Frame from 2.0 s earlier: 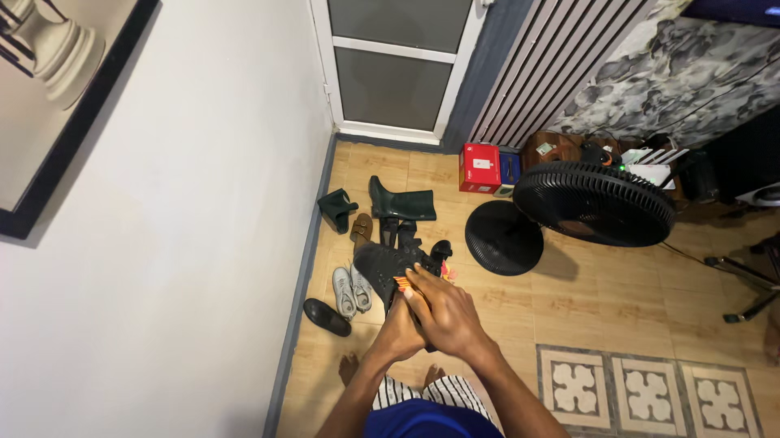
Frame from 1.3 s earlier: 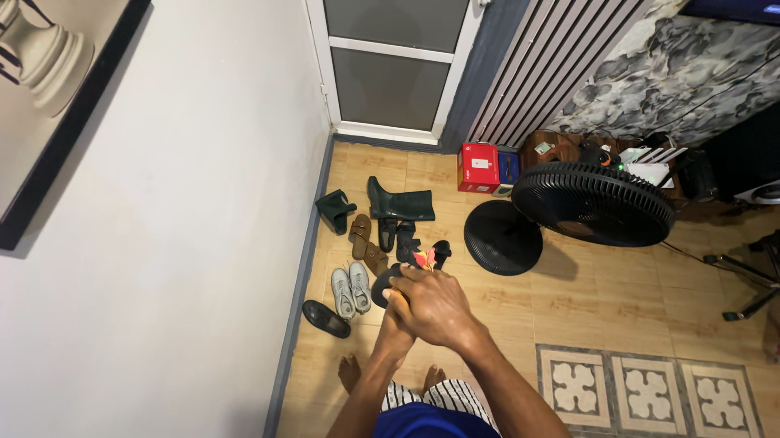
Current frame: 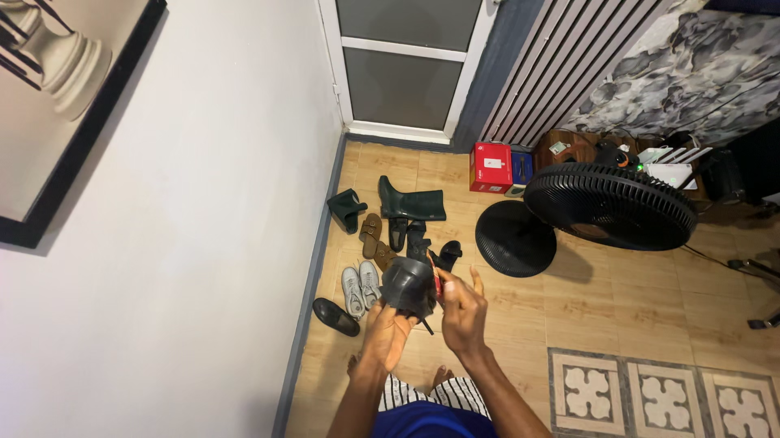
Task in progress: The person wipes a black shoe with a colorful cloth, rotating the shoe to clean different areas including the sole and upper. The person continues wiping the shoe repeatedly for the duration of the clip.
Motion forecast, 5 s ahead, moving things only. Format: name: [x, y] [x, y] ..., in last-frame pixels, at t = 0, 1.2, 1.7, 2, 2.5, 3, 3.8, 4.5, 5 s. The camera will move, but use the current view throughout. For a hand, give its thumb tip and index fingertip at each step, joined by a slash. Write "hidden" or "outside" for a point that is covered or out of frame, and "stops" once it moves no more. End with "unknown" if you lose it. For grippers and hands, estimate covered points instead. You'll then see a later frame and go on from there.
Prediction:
black lace-up leather shoe: [407, 286] [397, 288] [379, 285] [391, 284] [394, 284] [401, 275] [381, 290] [396, 307] [404, 305]
red and yellow patterned cloth: [439, 286] [420, 286] [413, 291] [436, 311] [454, 297] [461, 297] [466, 309] [408, 282] [410, 265]
left hand: [396, 292]/[405, 282] [387, 296]/[407, 282] [361, 290]/[382, 271] [350, 291]/[377, 269] [360, 290]/[387, 276] [378, 291]/[391, 284] [340, 272]/[360, 260] [367, 264]/[391, 263] [389, 255]/[400, 273]
right hand: [451, 282]/[439, 271] [417, 298]/[426, 261] [413, 308]/[415, 273] [461, 281]/[441, 283] [477, 271]/[469, 272] [482, 270]/[478, 276] [488, 287]/[473, 278] [408, 288]/[413, 270] [412, 274]/[412, 263]

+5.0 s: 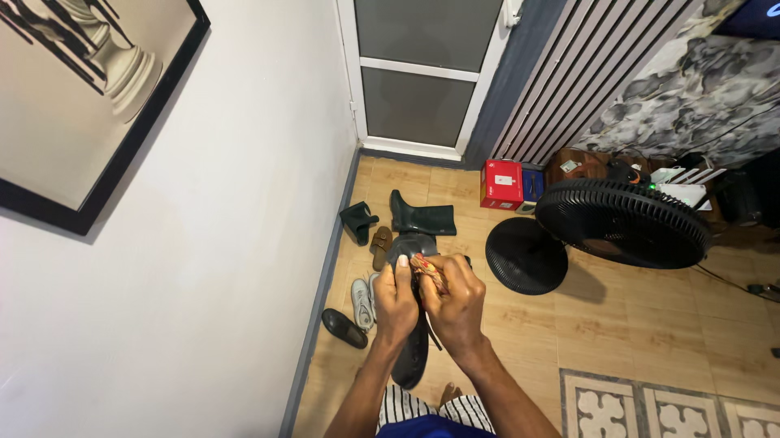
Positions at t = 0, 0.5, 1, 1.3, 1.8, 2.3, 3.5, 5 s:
red and yellow patterned cloth: [427, 269] [424, 290] [435, 296] [433, 284] [433, 290] [432, 278] [428, 298] [411, 276]
left hand: [405, 260]/[415, 278] [402, 259]/[418, 274] [397, 259]/[419, 263] [413, 266]/[426, 281] [411, 265]/[421, 277] [411, 266]/[424, 277] [409, 268]/[420, 286] [387, 266]/[409, 279]
right hand: [428, 278]/[429, 267] [430, 295]/[429, 284] [446, 297]/[447, 288] [432, 287]/[435, 275] [431, 285]/[434, 279] [433, 281]/[433, 274] [429, 289]/[429, 279] [416, 291]/[412, 276]

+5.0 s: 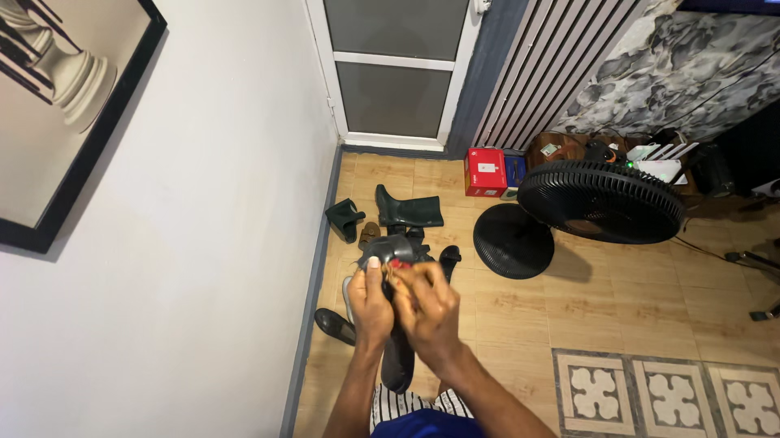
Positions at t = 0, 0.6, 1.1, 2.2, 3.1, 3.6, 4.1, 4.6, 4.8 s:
black lace-up leather shoe: [395, 314] [394, 315] [403, 314] [400, 305] [403, 280] [408, 289] [401, 301] [409, 293] [407, 295]
red and yellow patterned cloth: [395, 270] [399, 285] [411, 277] [412, 292] [442, 315] [458, 317] [461, 312] [431, 287] [427, 261]
left hand: [372, 263]/[394, 274] [376, 269]/[391, 282] [386, 266]/[397, 283] [381, 261]/[395, 283] [336, 280]/[362, 275] [405, 304]/[415, 295] [364, 286]/[415, 282] [386, 283]/[436, 271] [392, 293]/[432, 276]
right hand: [400, 285]/[396, 270] [404, 284]/[399, 275] [415, 284]/[415, 269] [414, 294]/[414, 284] [481, 287]/[463, 283] [499, 278]/[474, 273] [492, 261]/[462, 263] [435, 296]/[433, 280] [433, 282]/[430, 270]

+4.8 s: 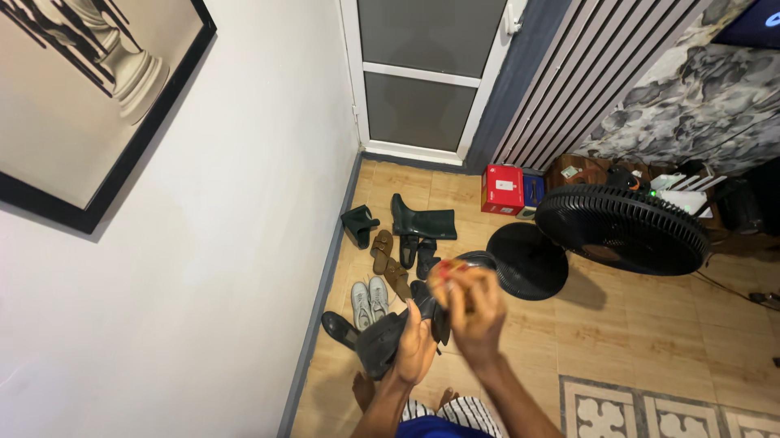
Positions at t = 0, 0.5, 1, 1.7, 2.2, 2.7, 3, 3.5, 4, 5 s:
black lace-up leather shoe: [423, 309] [409, 312] [414, 312] [387, 317] [381, 321] [385, 323] [407, 324] [440, 333] [450, 321] [437, 307]
red and yellow patterned cloth: [446, 276] [422, 295] [427, 271] [394, 271] [467, 307] [379, 319] [397, 325] [476, 313] [511, 302] [442, 320]
left hand: [407, 305]/[448, 291] [400, 308]/[434, 292] [409, 311]/[435, 290] [360, 307]/[407, 290] [330, 301]/[392, 297] [350, 309]/[405, 313] [373, 308]/[430, 322] [404, 317]/[456, 319] [407, 306]/[464, 301] [383, 309]/[442, 307]
right hand: [451, 298]/[449, 286] [435, 295]/[435, 288] [435, 278]/[427, 265] [411, 273]/[401, 258] [493, 299]/[484, 283] [385, 330]/[389, 318] [405, 335]/[407, 325] [483, 319]/[482, 313] [518, 311]/[528, 299] [457, 330]/[455, 319]

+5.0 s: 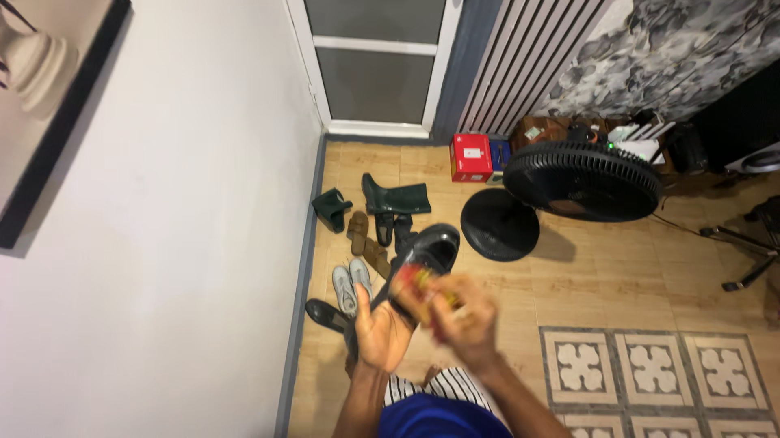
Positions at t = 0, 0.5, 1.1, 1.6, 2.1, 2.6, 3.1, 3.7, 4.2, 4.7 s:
black lace-up leather shoe: [409, 277] [409, 299] [419, 279] [414, 292] [429, 275] [416, 289] [425, 273] [434, 289] [431, 302] [430, 305]
red and yellow patterned cloth: [417, 290] [420, 272] [399, 278] [413, 276] [404, 292] [424, 265] [407, 305] [463, 275] [449, 276] [459, 277]
left hand: [356, 288]/[415, 276] [362, 283]/[422, 272] [371, 287]/[417, 268] [379, 284]/[428, 267] [380, 283]/[418, 263] [378, 274]/[428, 269] [371, 280]/[418, 281] [397, 288]/[446, 285] [398, 292]/[443, 295] [398, 297]/[435, 302]
right hand: [432, 297]/[429, 287] [431, 295]/[435, 273] [420, 293]/[408, 263] [424, 295]/[411, 262] [430, 286]/[418, 260] [443, 285]/[436, 256] [413, 321]/[415, 306] [465, 290]/[464, 283] [464, 284]/[463, 278] [470, 291]/[468, 282]

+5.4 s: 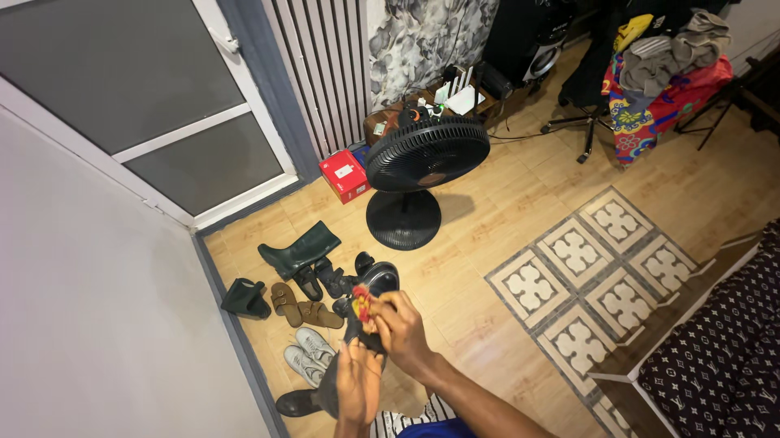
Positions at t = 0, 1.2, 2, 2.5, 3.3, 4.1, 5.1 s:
black lace-up leather shoe: [361, 328] [362, 322] [345, 327] [352, 310] [363, 317] [361, 331] [342, 314]
red and yellow patterned cloth: [363, 308] [373, 313] [345, 308] [339, 324] [340, 310] [352, 275] [393, 348]
left hand: [339, 343]/[369, 321] [334, 349]/[369, 325] [316, 347]/[351, 310] [314, 354]/[351, 317] [335, 352]/[368, 320] [333, 349]/[367, 319] [295, 356]/[333, 315]
right hand: [384, 301]/[379, 295] [386, 318]/[381, 311] [359, 334]/[348, 306] [355, 338]/[342, 318] [360, 323]/[353, 291] [365, 297]/[354, 274] [410, 327]/[397, 321]

